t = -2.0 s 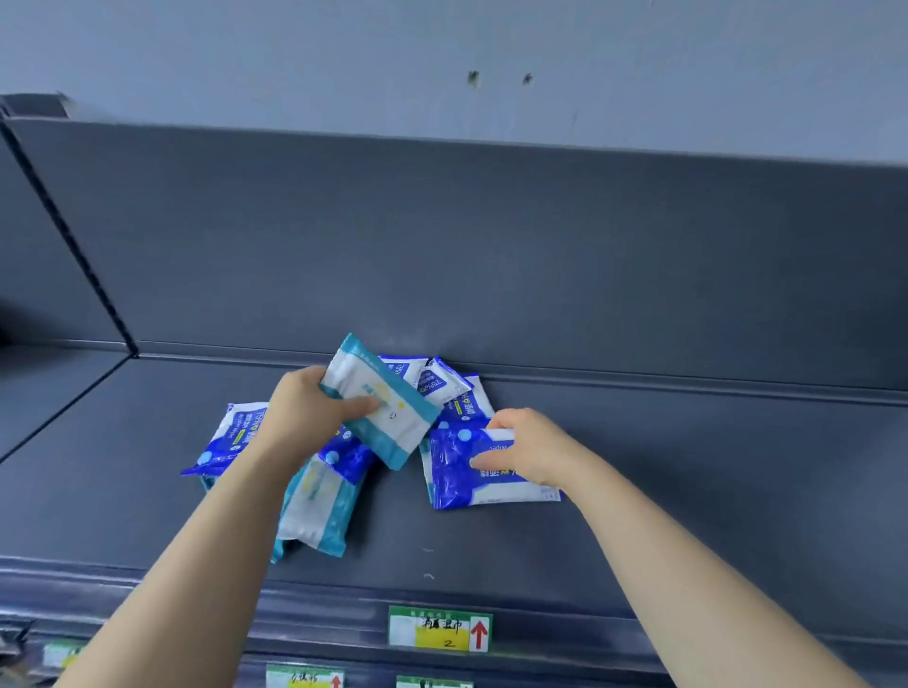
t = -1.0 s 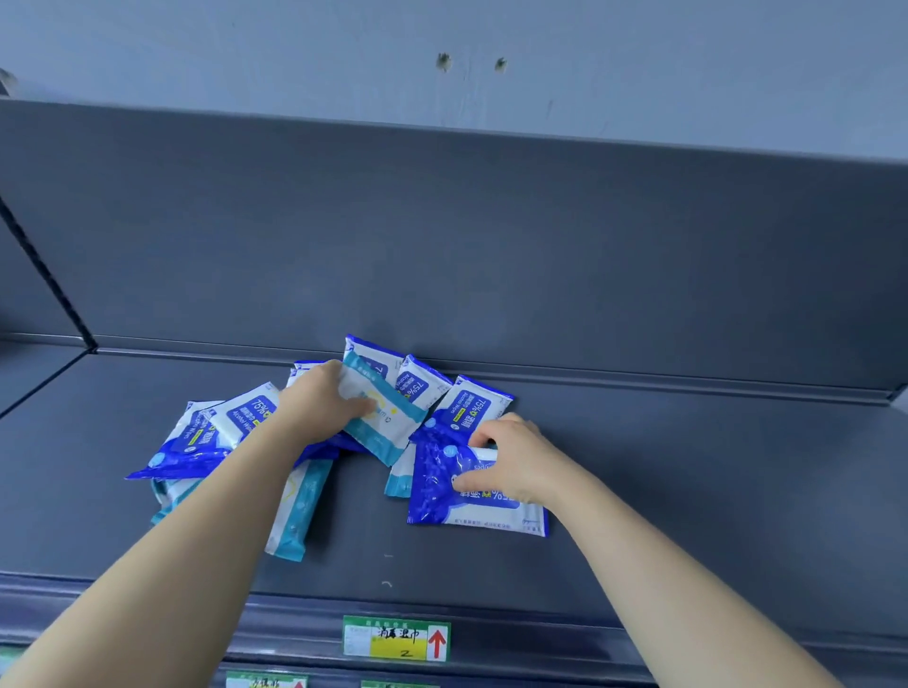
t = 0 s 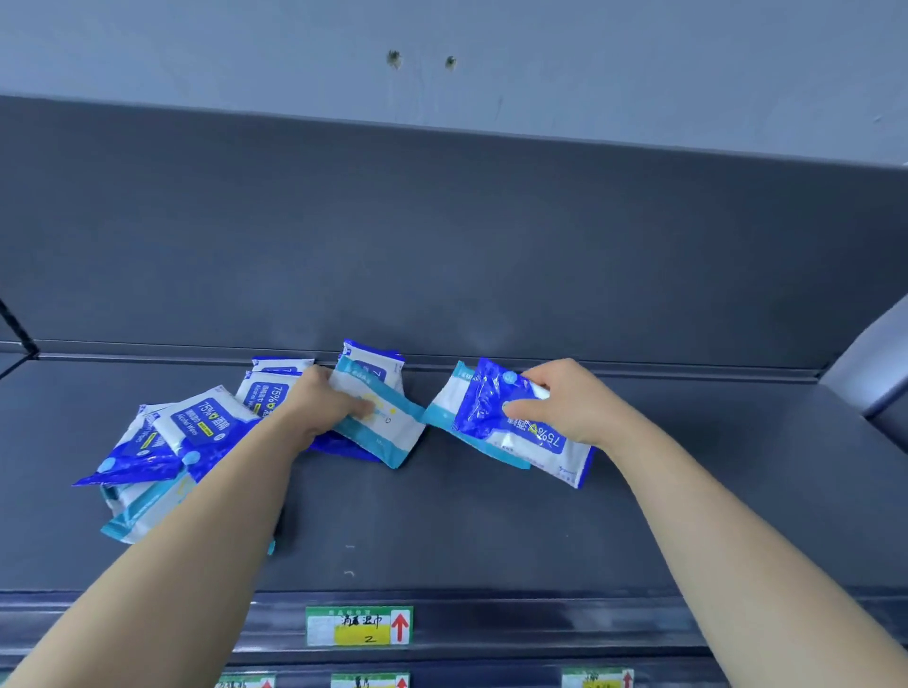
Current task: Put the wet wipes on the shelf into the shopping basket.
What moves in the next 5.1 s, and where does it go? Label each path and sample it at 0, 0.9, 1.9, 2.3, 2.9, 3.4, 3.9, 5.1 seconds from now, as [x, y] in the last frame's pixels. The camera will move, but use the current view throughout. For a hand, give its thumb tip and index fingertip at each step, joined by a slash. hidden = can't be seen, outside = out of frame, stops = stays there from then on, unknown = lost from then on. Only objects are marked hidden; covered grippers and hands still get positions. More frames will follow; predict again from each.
teal and white wipes bunch: [376, 411] [477, 395] hidden hidden hidden hidden hidden hidden
left hand: [374, 408]/[342, 385] [478, 387]/[453, 377] unknown
right hand: [507, 412]/[522, 417] [493, 384]/[505, 378] unknown

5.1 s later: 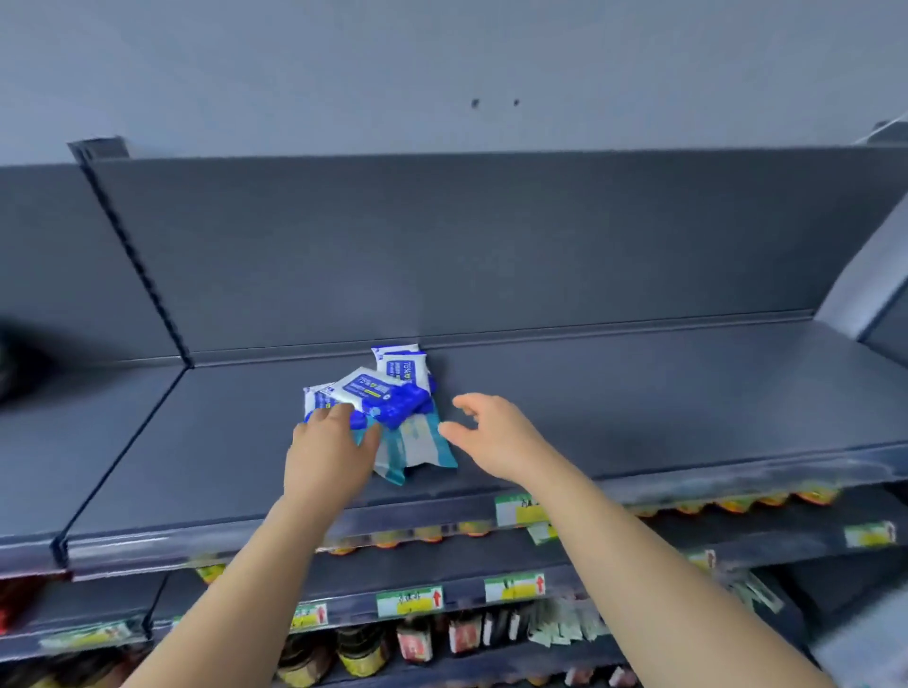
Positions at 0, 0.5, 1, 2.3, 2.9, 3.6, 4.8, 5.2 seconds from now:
blue 75% alcohol wipes pack: [324, 401] [339, 399] [375, 408] [373, 392] [622, 523] hidden hidden hidden
blue 75% alcohol wipes pack: [380, 396] [375, 386] [399, 357] [437, 368] [757, 554] hidden hidden hidden
left hand: [373, 423]/[349, 411] [347, 394]/[330, 406] [382, 411]/[355, 412] [390, 404]/[369, 391] [638, 556]/[647, 538] unknown
right hand: [442, 424]/[456, 400] [386, 404]/[406, 395] [392, 374]/[404, 362] [428, 386]/[437, 374] [718, 571]/[759, 548] unknown

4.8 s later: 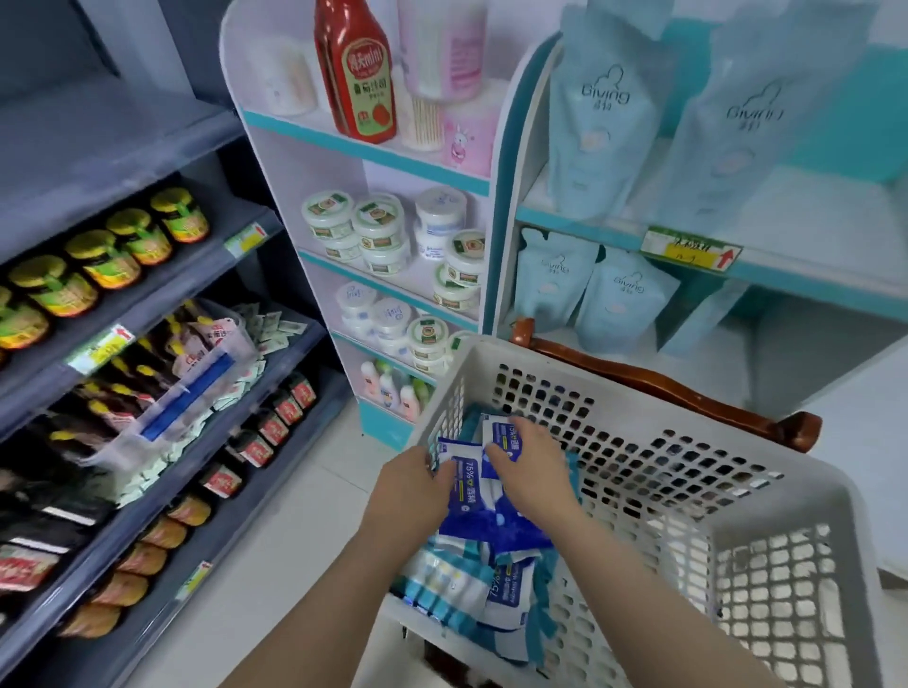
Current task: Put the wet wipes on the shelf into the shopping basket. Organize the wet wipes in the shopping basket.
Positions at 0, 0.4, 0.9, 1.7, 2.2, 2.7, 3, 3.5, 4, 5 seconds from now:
teal and white wipes pack: outside outside outside outside outside outside outside [281, 527] [470, 461] [486, 475]
blue 75% alcohol wipes pack: outside outside outside outside outside outside outside [362, 639] [524, 512] [544, 500]
left hand: [450, 451]/[439, 464] [70, 367]/[82, 375] outside outside outside outside outside [281, 500]/[287, 461] [456, 449]/[465, 441] [479, 479]/[473, 434]
right hand: [488, 443]/[507, 418] [139, 332]/[155, 310] outside outside outside outside outside [386, 600]/[418, 609] [540, 507]/[542, 512] [549, 500]/[551, 493]

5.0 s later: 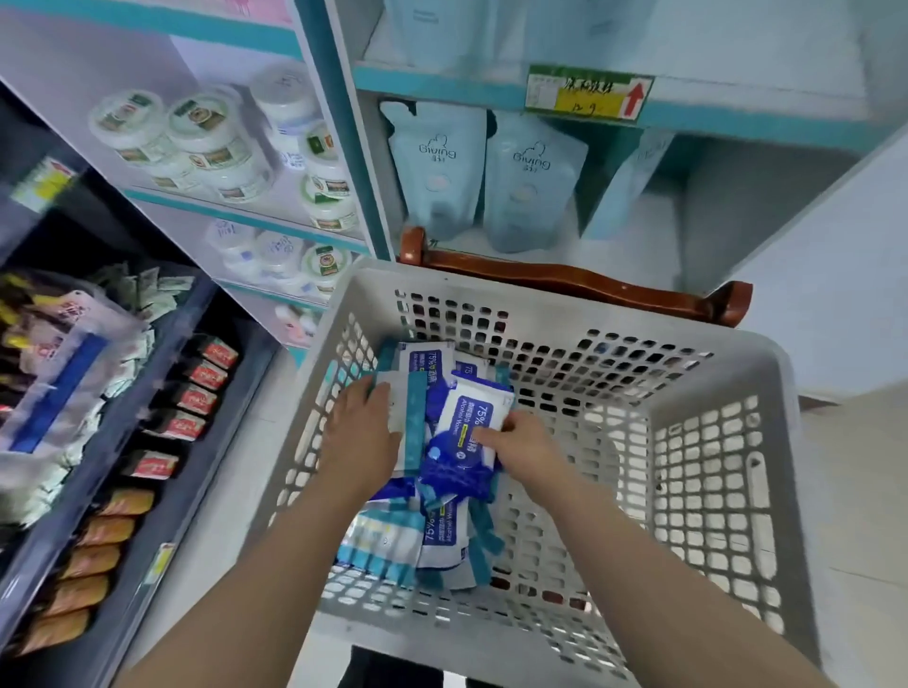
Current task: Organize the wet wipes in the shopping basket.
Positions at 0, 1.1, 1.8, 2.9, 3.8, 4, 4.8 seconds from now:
blue 75% alcohol wipes pack: [426, 372] [435, 364] [569, 418] [588, 455] stops
teal and white wipes pack: [400, 423] [415, 434] [415, 434] [415, 434] [489, 397] [475, 395] [508, 385]
blue 75% alcohol wipes pack: [467, 437] [481, 403] [604, 460] [617, 423] stops
left hand: [395, 428]/[382, 379] [444, 379]/[434, 371] [574, 437]/[564, 391] [411, 409]/[408, 380] [405, 409]/[391, 390] [420, 378]/[405, 378] [484, 386]/[470, 353]
right hand: [474, 433]/[475, 426] [484, 406]/[478, 395] [595, 467]/[590, 446] [470, 435]/[483, 426] [484, 404]/[494, 393] [471, 404]/[473, 393] [508, 387]/[503, 363]

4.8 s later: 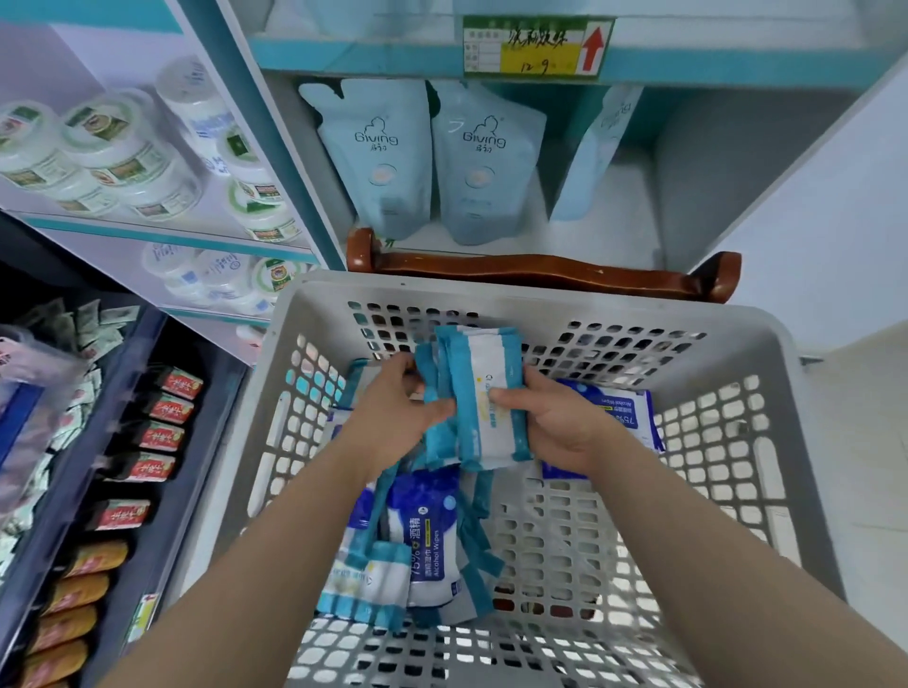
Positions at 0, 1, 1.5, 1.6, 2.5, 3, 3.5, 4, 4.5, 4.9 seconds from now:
blue 75% alcohol wipes pack: [355, 475] [355, 475] [355, 475] [355, 475] [355, 475] [355, 475] [355, 475] [362, 441] [375, 439] [383, 482]
teal and white wipes pack: [485, 397] [561, 446] [609, 594] [609, 594] [609, 594] hidden hidden hidden hidden hidden
teal and white wipes pack: hidden [453, 392] [451, 410] [442, 409] [561, 518] [578, 587] [569, 583] stops
blue 75% alcohol wipes pack: hidden hidden hidden hidden [460, 412] [460, 412] [460, 412] [456, 416] [496, 433] [470, 488]
left hand: [459, 400]/[440, 364] [443, 357]/[447, 368] [427, 381]/[430, 387] [419, 378]/[419, 388] [529, 495]/[524, 486] [544, 538]/[537, 533] [360, 450]/[346, 440] [380, 471]/[353, 437] [380, 464]/[355, 440] [367, 457]/[352, 451]
right hand: [487, 397]/[478, 369] [554, 449]/[551, 424] [574, 570]/[555, 515] [540, 502]/[533, 458] [587, 527]/[571, 503] [590, 554]/[571, 516] [453, 427]/[456, 403] [452, 431]/[481, 397] [501, 438]/[495, 431] [474, 499]/[468, 491]

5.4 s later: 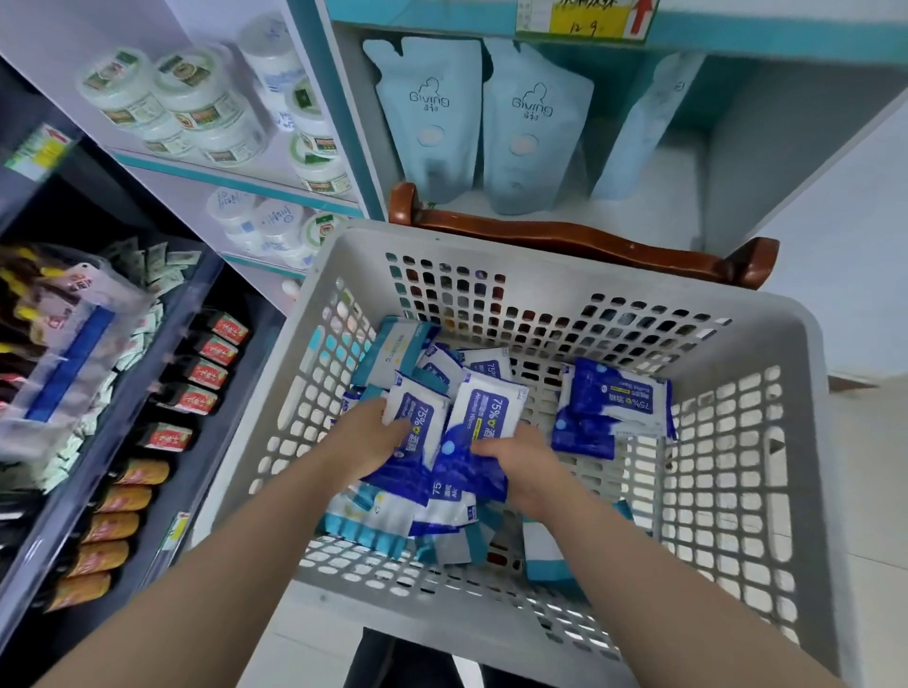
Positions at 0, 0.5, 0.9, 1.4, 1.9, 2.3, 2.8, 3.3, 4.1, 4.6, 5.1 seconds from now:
blue 75% alcohol wipes pack: [407, 437] [510, 393] [563, 384] [615, 385] stops
blue 75% alcohol wipes pack: [480, 433] [586, 389] [571, 382] [553, 375] stops
teal and white wipes pack: [393, 355] [393, 355] [393, 355] [393, 355] [393, 355] [393, 355] [403, 325] [379, 420] [387, 438] [488, 475] [520, 481]
teal and white wipes pack: hidden [428, 388] [428, 388] [428, 388] [428, 388] [428, 388] [419, 386] [458, 405] [456, 443] [599, 571] [613, 569]
left hand: [406, 417]/[406, 428] [495, 376]/[503, 390] [551, 386]/[549, 382] [574, 377]/[557, 375] [555, 386]/[547, 375] [411, 376]/[382, 348] [374, 334]/[378, 342] [367, 468]/[366, 455] [399, 448]/[369, 411] [491, 483]/[492, 455] [521, 463]/[522, 454]
right hand: [470, 452]/[471, 433] [618, 410]/[619, 401] [589, 402]/[587, 413] [649, 404]/[644, 397] [632, 393]/[667, 369] [480, 380]/[481, 372] [438, 384]/[438, 394] [496, 385]/[500, 395] [456, 433]/[460, 432] [604, 541]/[581, 527] [618, 511]/[601, 483]

